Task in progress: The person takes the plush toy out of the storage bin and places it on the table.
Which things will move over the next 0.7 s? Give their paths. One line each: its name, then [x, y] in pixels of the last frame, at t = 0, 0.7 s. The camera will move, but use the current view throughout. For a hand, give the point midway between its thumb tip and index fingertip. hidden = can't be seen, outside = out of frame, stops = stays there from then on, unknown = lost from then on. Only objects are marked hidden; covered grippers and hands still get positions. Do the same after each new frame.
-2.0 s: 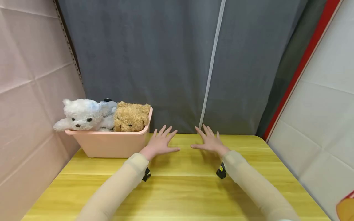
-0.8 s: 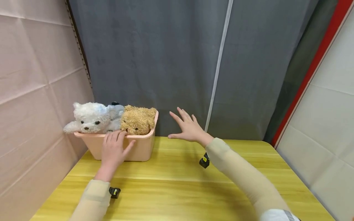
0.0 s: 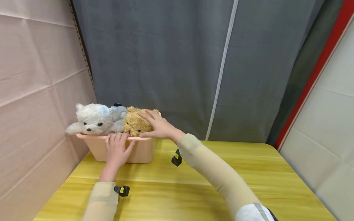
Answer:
right hand: [138, 124] [128, 122]

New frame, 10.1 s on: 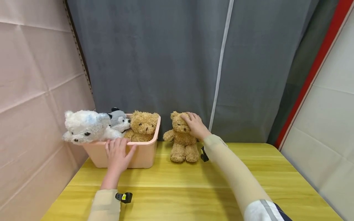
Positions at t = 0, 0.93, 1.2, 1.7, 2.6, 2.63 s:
right hand: [185, 123] [185, 122] [185, 124] [181, 120] [142, 116] [142, 116]

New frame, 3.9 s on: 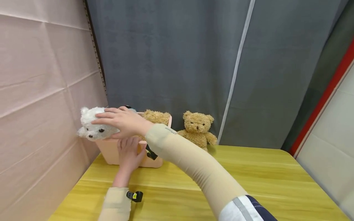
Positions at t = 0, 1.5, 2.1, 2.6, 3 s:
white teddy bear: [102, 126] [110, 124] [110, 124] [113, 120] [116, 117]
right hand: [98, 131] [107, 116] [109, 116] [114, 108] [119, 101]

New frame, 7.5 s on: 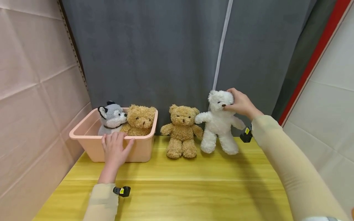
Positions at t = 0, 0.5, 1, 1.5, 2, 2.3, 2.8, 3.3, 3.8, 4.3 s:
white teddy bear: [220, 122] [222, 127] [219, 132] stops
right hand: [226, 101] [227, 108] [223, 117] [220, 116] [220, 116] [221, 117] [211, 108] [183, 102] [155, 105] [144, 103]

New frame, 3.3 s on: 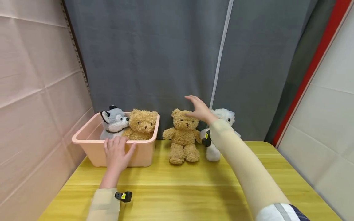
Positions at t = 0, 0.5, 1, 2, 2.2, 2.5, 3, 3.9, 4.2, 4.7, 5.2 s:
brown teddy bear: [141, 127] [141, 127] [141, 127] [137, 126] [137, 127] [137, 126] [137, 127] [135, 127] [134, 126] [134, 124] [135, 117]
right hand: [185, 106] [157, 109] [146, 107] [142, 115] [142, 115] [141, 117] [141, 119] [136, 120] [136, 117] [135, 112] [138, 101]

